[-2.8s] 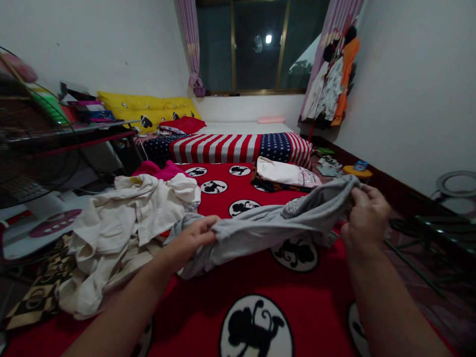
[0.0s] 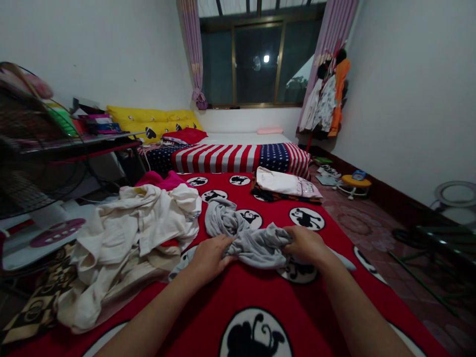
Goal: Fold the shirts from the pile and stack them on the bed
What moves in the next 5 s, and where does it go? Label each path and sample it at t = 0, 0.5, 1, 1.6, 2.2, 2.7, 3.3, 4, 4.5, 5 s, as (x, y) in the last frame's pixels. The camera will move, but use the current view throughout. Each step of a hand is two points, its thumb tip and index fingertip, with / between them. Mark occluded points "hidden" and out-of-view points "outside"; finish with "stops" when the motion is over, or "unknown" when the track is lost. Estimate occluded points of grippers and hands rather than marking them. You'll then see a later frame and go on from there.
gray T-shirt: (249, 243) (338, 268) (258, 240) (247, 242) (249, 230) (243, 271) (257, 276) (266, 275) (265, 269) (259, 267)
left hand: (236, 257)/(237, 244) (255, 315)/(272, 274) (222, 192)/(219, 185) (197, 281)/(217, 265) (235, 268)/(235, 228) unknown
right hand: (287, 249)/(282, 239) (388, 191)/(375, 183) unknown

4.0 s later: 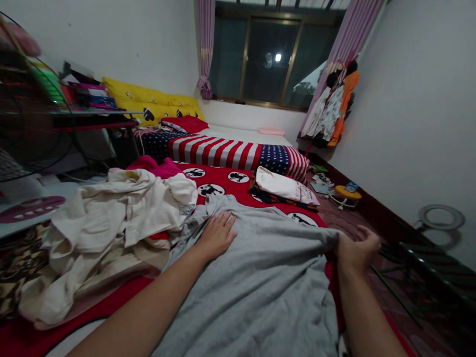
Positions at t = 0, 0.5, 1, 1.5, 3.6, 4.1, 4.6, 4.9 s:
gray T-shirt: (257, 278) (256, 271) (250, 268) (254, 256) hidden (265, 263) (262, 260) (264, 251)
left hand: (235, 232)/(236, 219) (235, 232)/(236, 218) (230, 206)/(225, 193) (235, 189)/(236, 186) unknown

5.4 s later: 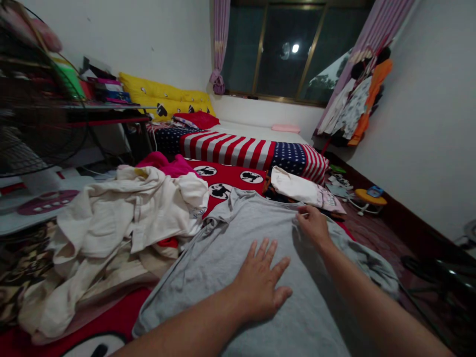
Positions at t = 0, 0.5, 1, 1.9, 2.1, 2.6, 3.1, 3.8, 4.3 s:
gray T-shirt: (275, 260) (270, 274) (263, 272) (263, 272) (263, 272) (261, 268) (258, 265) (260, 265) (267, 275)
heap of cream-white clothes: (119, 226) (119, 226) (122, 223) (140, 196) (135, 203) stops
left hand: (295, 293)/(292, 259) (268, 261)/(269, 249) (194, 222)/(203, 205) (206, 204)/(206, 201) (230, 214)/(224, 198) (219, 186)/(220, 186) (223, 188)/(224, 187) (258, 210)/(255, 198) (186, 266)/(190, 262)
right hand: (299, 216)/(298, 211) (272, 232)/(268, 230) stops

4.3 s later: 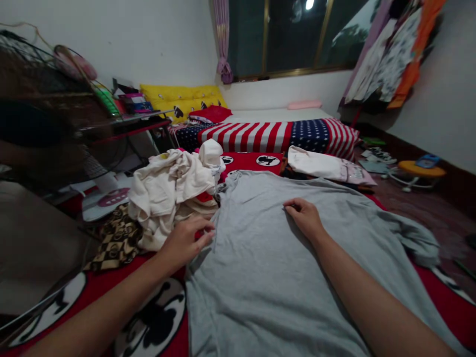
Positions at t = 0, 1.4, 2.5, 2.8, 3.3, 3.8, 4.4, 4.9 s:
gray T-shirt: (286, 243) (292, 249) (261, 235) (270, 240) (275, 243) (280, 245) (283, 248) (304, 249)
left hand: (215, 233)/(218, 231) (189, 276)/(197, 271) (205, 215)/(207, 219) (207, 216)/(209, 219) (215, 232)/(211, 234) (178, 287)/(174, 297) (194, 288)/(174, 306) (262, 322)/(245, 336)
right hand: (288, 207)/(283, 206) (314, 337)/(296, 321) (239, 165)/(239, 166) (271, 174)/(271, 173) (240, 186)/(249, 184) (257, 179)/(260, 181) (257, 154)/(256, 153) (285, 165)/(283, 164)

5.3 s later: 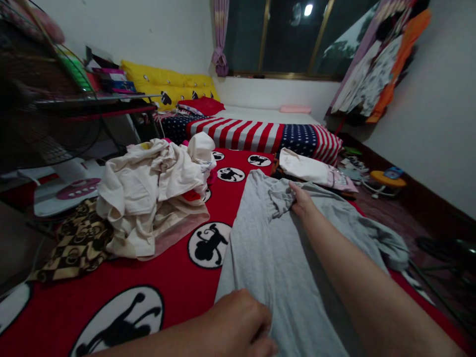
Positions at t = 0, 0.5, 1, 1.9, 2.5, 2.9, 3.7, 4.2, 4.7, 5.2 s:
gray T-shirt: (297, 253) (302, 274) (305, 251) (299, 242) (296, 242) (297, 243) (286, 236) (292, 267) (306, 328) (307, 345)
left hand: (269, 356)/outside outside outside (270, 226)/(260, 205) (262, 224)/(259, 212) (257, 232)/(254, 216) (262, 235)/(255, 212) (257, 230)/(254, 213) (242, 272)/(238, 269) (232, 294)/(227, 293)
right hand: (285, 183)/(284, 185) (283, 257)/(270, 245) (292, 315)/(281, 315) (303, 194)/(304, 198) (296, 186)/(293, 182) (303, 187)/(305, 183) (262, 177)/(262, 171) (284, 240)/(279, 230) (295, 286)/(284, 275) (285, 313)/(276, 316)

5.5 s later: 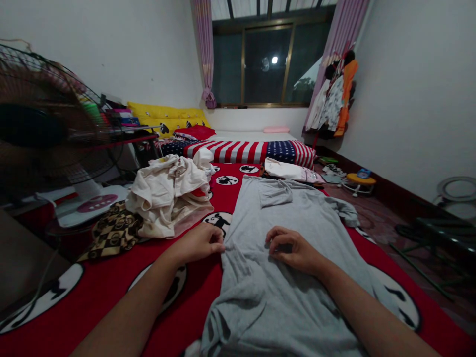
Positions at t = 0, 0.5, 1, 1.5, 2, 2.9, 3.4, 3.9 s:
gray T-shirt: (290, 268) (289, 276) (291, 274) (290, 280) (283, 278) (282, 235) (290, 240) (274, 242)
left hand: (225, 249)/(219, 251) (234, 271)/(227, 267) (227, 288)/(227, 284) (207, 288)/(208, 283) (235, 266)/(241, 261) (273, 208)/(273, 198) (274, 208)/(272, 198) (253, 184)/(253, 181)
right hand: (273, 256)/(271, 257) (269, 257)/(256, 252) (270, 258)/(264, 263) (278, 264)/(270, 267) (277, 267)/(267, 271) (306, 212)/(304, 212) (361, 200)/(364, 204) (269, 179)/(272, 174)

